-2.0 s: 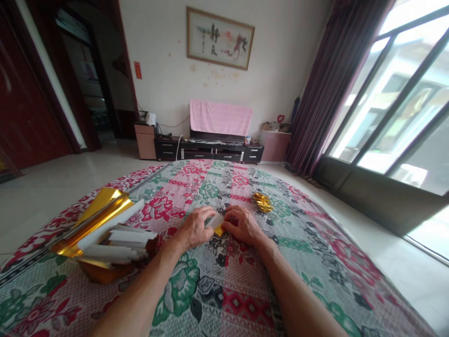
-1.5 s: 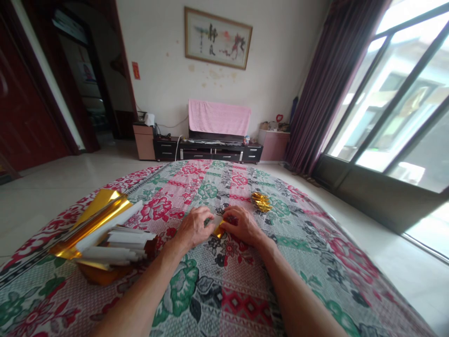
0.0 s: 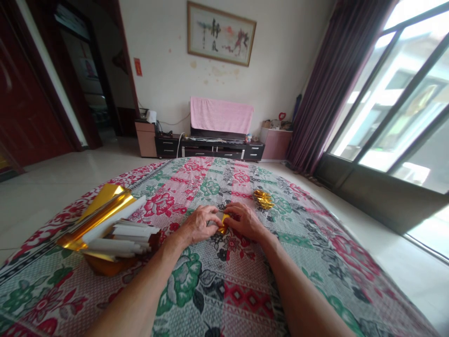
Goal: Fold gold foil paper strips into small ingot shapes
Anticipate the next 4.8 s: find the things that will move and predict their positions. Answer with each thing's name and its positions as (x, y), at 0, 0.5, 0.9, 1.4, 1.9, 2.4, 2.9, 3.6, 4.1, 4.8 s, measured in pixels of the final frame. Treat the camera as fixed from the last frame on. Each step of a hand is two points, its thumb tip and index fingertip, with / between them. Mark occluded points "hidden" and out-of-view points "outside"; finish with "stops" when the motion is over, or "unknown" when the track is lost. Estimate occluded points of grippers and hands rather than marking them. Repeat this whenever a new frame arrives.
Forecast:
left hand: (216, 226)/(221, 226) (215, 226)/(221, 217) (215, 227)/(220, 216) (215, 227)/(219, 216) (216, 226)/(220, 219) (217, 227)/(225, 211) (219, 226)/(221, 202) (209, 216)/(213, 211) (213, 218)/(214, 222) (214, 222)/(217, 223)
right hand: (227, 219)/(223, 214) (233, 220)/(220, 215) (235, 218)/(224, 218) (240, 217)/(230, 214) (232, 215)/(225, 217) (229, 212)/(230, 207) (230, 208)/(229, 214) (226, 220)/(220, 205) (228, 215)/(223, 204) (231, 202)/(226, 204)

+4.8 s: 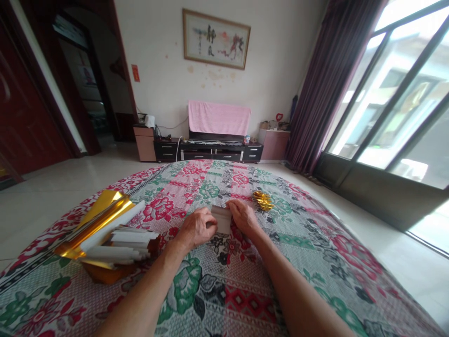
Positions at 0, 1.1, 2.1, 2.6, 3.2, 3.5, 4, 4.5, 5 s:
left hand: (214, 225)/(217, 226) (214, 220)/(216, 221) (210, 217)/(213, 217) (209, 217)/(213, 218) (209, 218)/(213, 218) (209, 218)/(213, 218) (207, 219)/(214, 221) (205, 218)/(213, 217) (213, 216)/(215, 218)
right hand: (231, 204)/(225, 206) (229, 214)/(223, 214) (235, 219)/(229, 216) (231, 220)/(231, 217) (232, 220)/(226, 220) (232, 221)/(225, 220) (231, 222)/(224, 223) (228, 219)/(222, 220) (227, 219)/(222, 220)

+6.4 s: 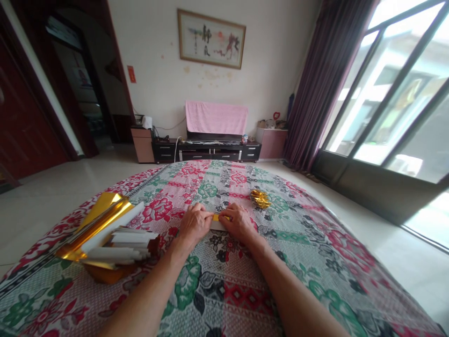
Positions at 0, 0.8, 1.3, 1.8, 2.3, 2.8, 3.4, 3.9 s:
left hand: (211, 215)/(214, 216) (205, 215)/(211, 213) (208, 218)/(214, 220) (201, 225)/(215, 220) (211, 225)/(214, 221) (212, 222)/(214, 221) (214, 224)/(221, 227) (219, 223)/(221, 226)
right hand: (221, 216)/(218, 217) (222, 217)/(218, 216) (221, 217)/(218, 217) (227, 217)/(218, 219) (230, 219)/(218, 220) (225, 222)/(220, 221) (230, 219)/(223, 221) (230, 220)/(223, 221)

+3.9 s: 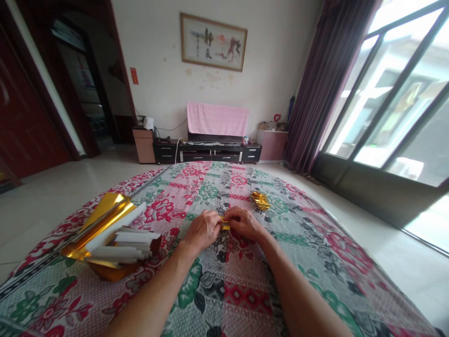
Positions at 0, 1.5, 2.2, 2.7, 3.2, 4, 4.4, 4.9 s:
right hand: (230, 222)/(223, 222) (231, 227)/(225, 229) (228, 219)/(227, 225) (230, 223)/(232, 232) (229, 220)/(222, 224) stops

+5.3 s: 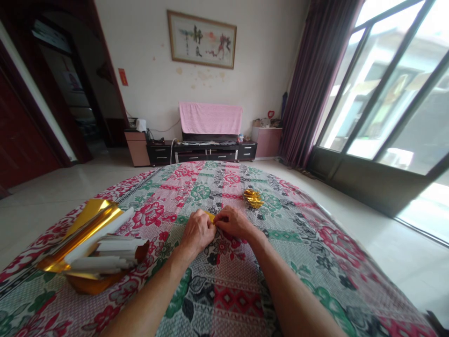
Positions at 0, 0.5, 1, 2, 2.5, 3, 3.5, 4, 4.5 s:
left hand: (209, 223)/(209, 227) (208, 223)/(210, 225) (209, 224)/(213, 225) (209, 223)/(211, 225) (197, 219)/(208, 214) (202, 222)/(207, 225) (204, 224)/(208, 227) (201, 228)/(209, 232) (205, 236)/(210, 234)

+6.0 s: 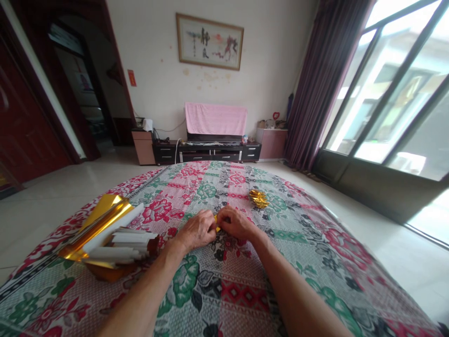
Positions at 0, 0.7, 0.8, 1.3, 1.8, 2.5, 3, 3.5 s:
left hand: (211, 228)/(213, 231) (207, 222)/(216, 221) (208, 222)/(216, 222) (208, 224)/(214, 226) (207, 224)/(214, 225) (206, 220)/(210, 219) (209, 224)/(213, 227) (209, 224)/(213, 227)

